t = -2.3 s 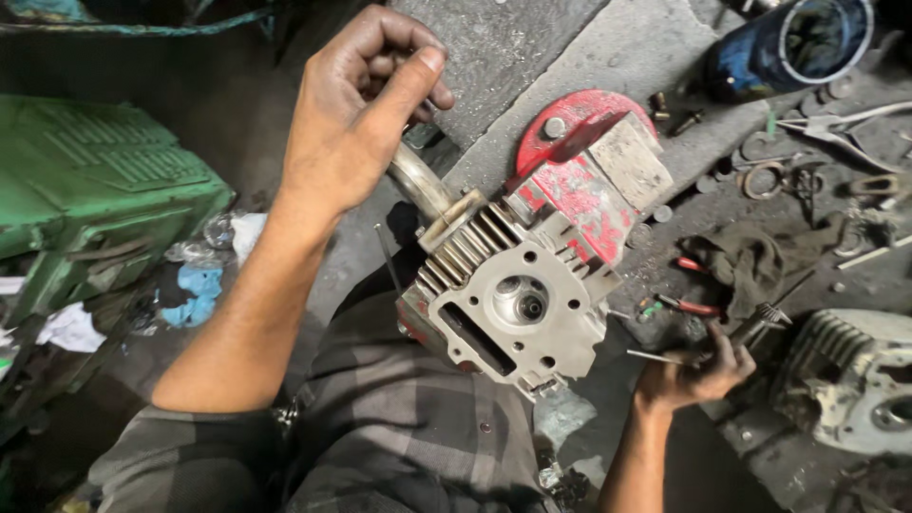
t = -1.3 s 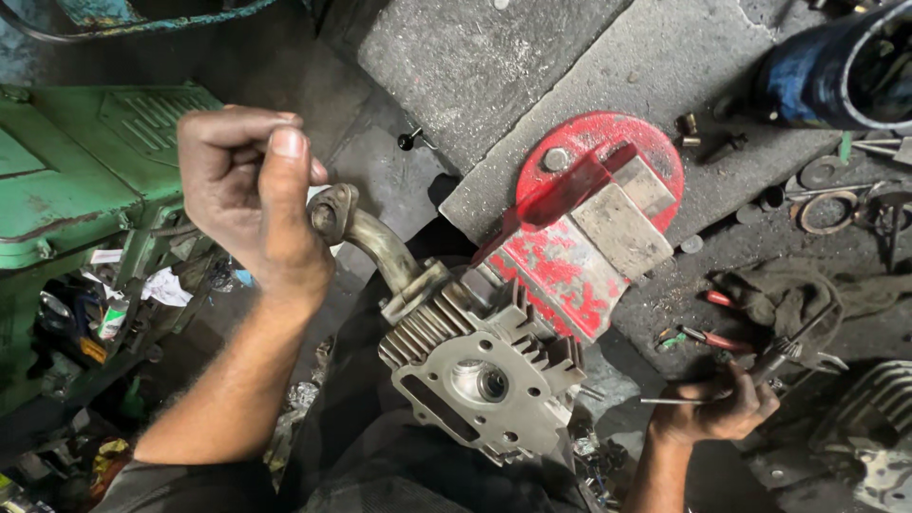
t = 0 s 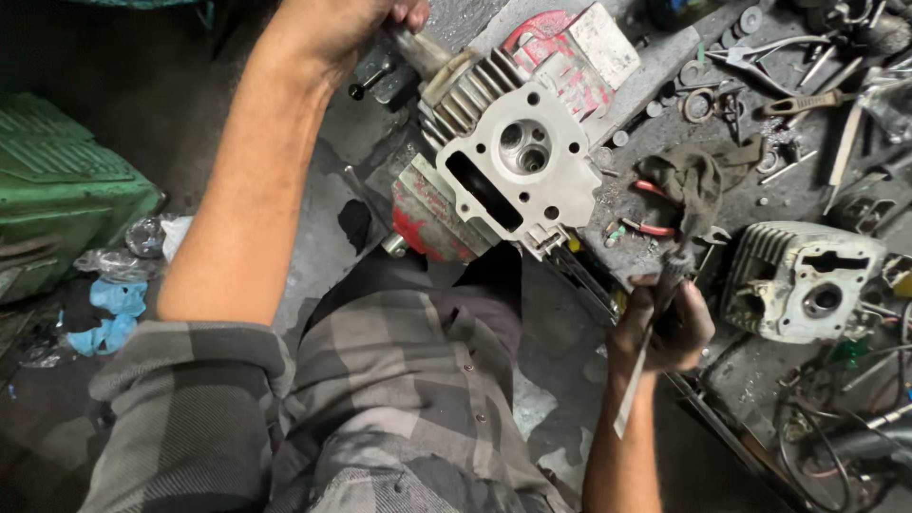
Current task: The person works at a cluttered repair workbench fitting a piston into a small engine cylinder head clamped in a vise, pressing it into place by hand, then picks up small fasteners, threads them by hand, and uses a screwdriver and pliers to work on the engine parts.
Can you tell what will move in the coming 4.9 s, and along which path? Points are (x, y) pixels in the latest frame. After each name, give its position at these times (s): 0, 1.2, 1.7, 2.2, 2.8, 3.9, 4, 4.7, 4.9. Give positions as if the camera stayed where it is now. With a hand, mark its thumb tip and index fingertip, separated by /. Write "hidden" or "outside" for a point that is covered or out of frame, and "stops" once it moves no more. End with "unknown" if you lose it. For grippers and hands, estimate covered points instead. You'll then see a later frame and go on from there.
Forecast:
T-handle metal tool: (664, 292) (580, 181) (564, 183) (604, 212) (557, 180) (854, 299) (823, 309) (865, 297) outside
right hand: (646, 288)/(682, 286) (628, 238)/(580, 198) (621, 271)/(550, 204) (690, 218)/(651, 181) (604, 262)/(546, 176) (868, 368)/(851, 346) (818, 373)/(808, 347) (869, 332)/(836, 292) (890, 254)/(871, 205)

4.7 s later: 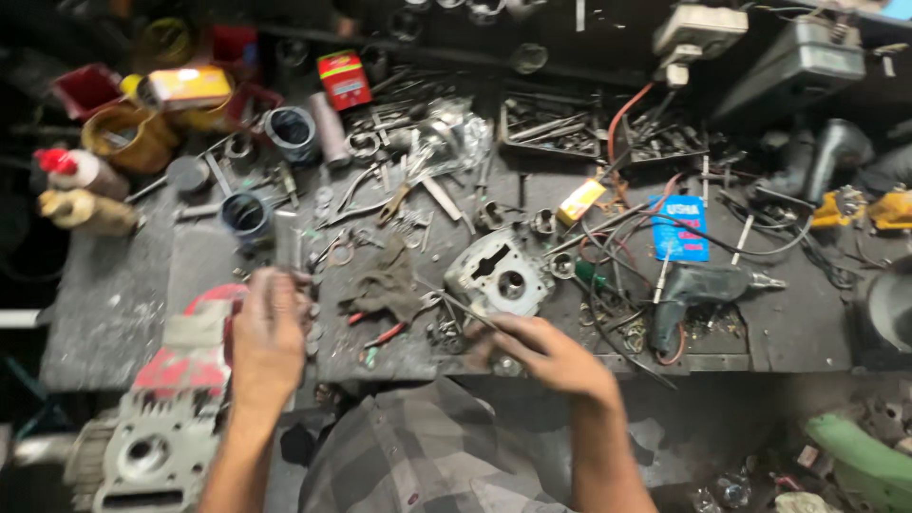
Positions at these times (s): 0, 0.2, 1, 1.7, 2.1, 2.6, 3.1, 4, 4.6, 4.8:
T-handle metal tool: (467, 313) (449, 257) hidden hidden hidden hidden hidden hidden hidden hidden
dirty olive-grey rag: (385, 281) (385, 281) (385, 281) (411, 357) (335, 436) (298, 502) (186, 419) (192, 416) (204, 401) (211, 433)
left hand: (298, 280)/(308, 288) (429, 278)/(411, 243) (378, 330)/(372, 319) (366, 433)/(332, 390) (290, 500)/(285, 482) outside outside/(308, 497) outside outside outside
right hand: (481, 334)/(458, 320) (468, 272)/(448, 248) (471, 199)/(468, 182) (411, 340)/(405, 331) (383, 409)/(363, 386) (325, 485)/(323, 468) (237, 431)/(193, 422) (236, 413)/(185, 410) (249, 408)/(198, 391) (220, 431)/(189, 423)

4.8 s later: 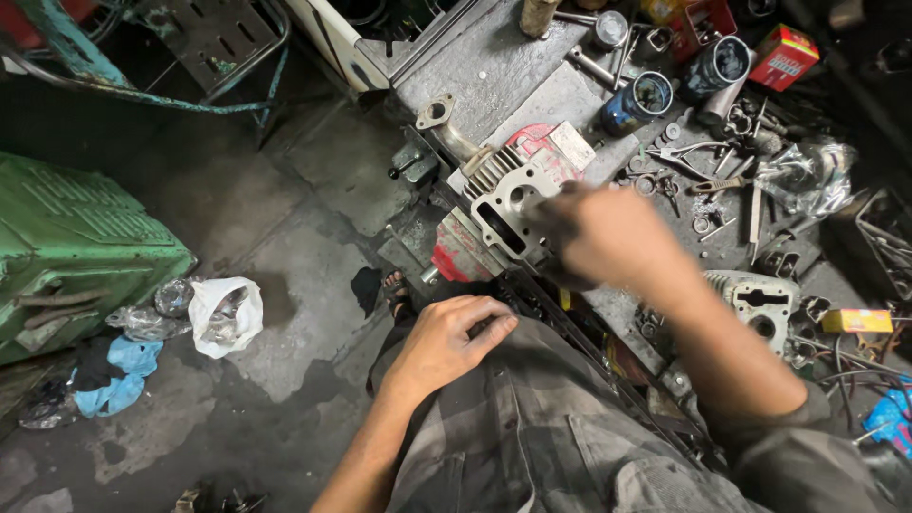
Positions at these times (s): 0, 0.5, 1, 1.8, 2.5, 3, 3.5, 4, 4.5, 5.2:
dirty olive-grey rag: (553, 228) (573, 187) (577, 193) (551, 237) (559, 202) (541, 222) (556, 209) (593, 281) (652, 254) (656, 247)
left hand: (510, 323)/(505, 317) (497, 319)/(493, 313) (476, 315)/(478, 308) (515, 366)/(525, 341) (466, 353)/(473, 329) (467, 331)/(473, 322) (426, 302)/(430, 295) (412, 308)/(426, 298) (593, 333)/(593, 301) (549, 314)/(557, 305)
right hand: (567, 232)/(545, 208) (586, 217)/(556, 189) (597, 209)/(560, 176) (555, 219)/(536, 207) (567, 216)/(546, 200) (566, 241)/(547, 220) (597, 247)/(552, 209) (607, 283)/(564, 249) (647, 272)/(657, 241) (595, 127)/(605, 113)

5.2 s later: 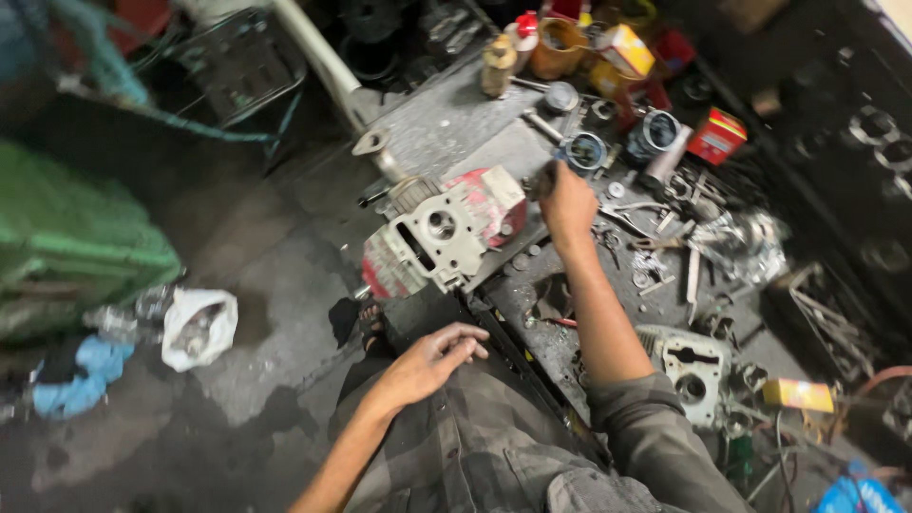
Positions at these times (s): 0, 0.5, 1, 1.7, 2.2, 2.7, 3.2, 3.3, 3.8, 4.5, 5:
small metal engine valve: hidden (546, 191) (456, 221) (449, 234) (446, 232) stops
left hand: (471, 345)/(484, 338) (445, 336)/(461, 331) (370, 213)/(378, 206) (414, 199)/(433, 194) (415, 200)/(430, 203) (412, 199)/(427, 202) (408, 193)/(425, 205) (409, 192)/(427, 203) (409, 191)/(416, 179) (409, 192)/(414, 175) (408, 192)/(425, 192)
right hand: (543, 180)/(553, 168) (551, 179)/(565, 174) (467, 228)/(483, 226) (460, 251)/(465, 249) (446, 261)/(451, 241) (426, 258)/(441, 236) (437, 259)/(441, 233) (438, 259)/(442, 234) (435, 257)/(440, 235) (425, 258)/(439, 229) (434, 259)/(445, 228)

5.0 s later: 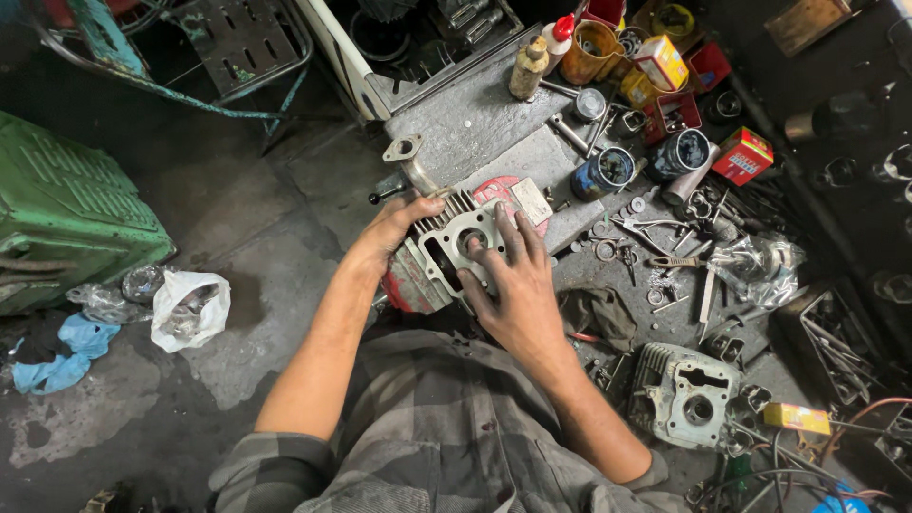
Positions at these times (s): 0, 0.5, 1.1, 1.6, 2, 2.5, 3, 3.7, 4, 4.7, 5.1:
right hand: (462, 278)/(474, 245) (454, 276)/(467, 246) (463, 251)/(476, 236) (471, 264)/(476, 251) (462, 273)/(469, 250) (467, 258)/(475, 246) (461, 248)/(470, 219) (456, 281)/(457, 240) (453, 282)/(451, 241) (463, 255)/(462, 220) (455, 241)/(474, 215)

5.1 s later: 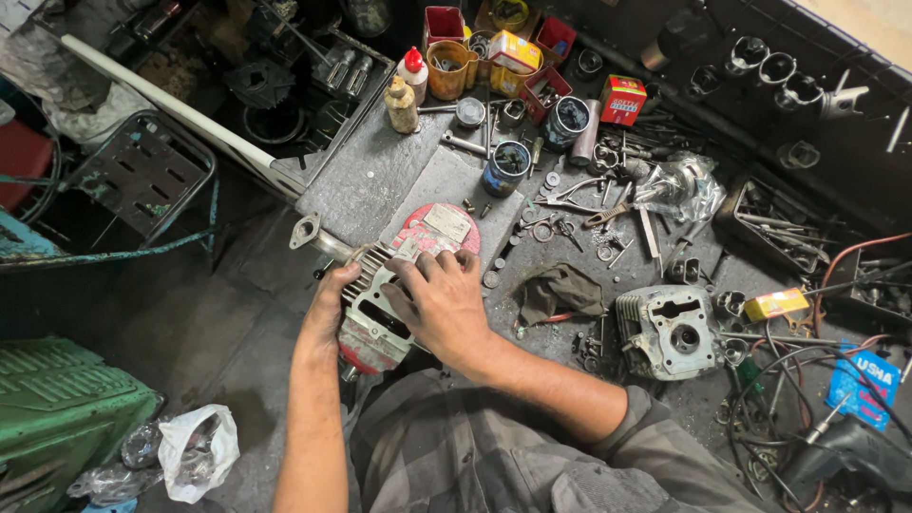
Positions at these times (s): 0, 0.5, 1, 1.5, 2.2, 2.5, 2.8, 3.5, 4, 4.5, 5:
small metal engine valve: hidden (401, 287) (402, 289) (401, 289) (400, 289) (401, 291) (401, 290) (402, 291) (405, 289) (412, 297) (414, 306)
left hand: (353, 266)/(378, 254) (351, 267)/(377, 257) (353, 269)/(379, 263) (351, 267)/(368, 260) (351, 270)/(369, 262) (347, 269)/(370, 260) (349, 268)/(373, 260) (349, 266)/(375, 259) (355, 269)/(376, 261) (360, 276)/(353, 244) (364, 284)/(349, 250)
right hand: (386, 292)/(392, 261) (403, 313)/(399, 282) (401, 333)/(384, 299) (401, 333)/(381, 303) (404, 319)/(382, 291) (406, 327)/(390, 302) (409, 322)/(394, 301) (415, 330)/(392, 306) (424, 318)/(406, 300) (433, 325)/(402, 307) (435, 345)/(407, 317)

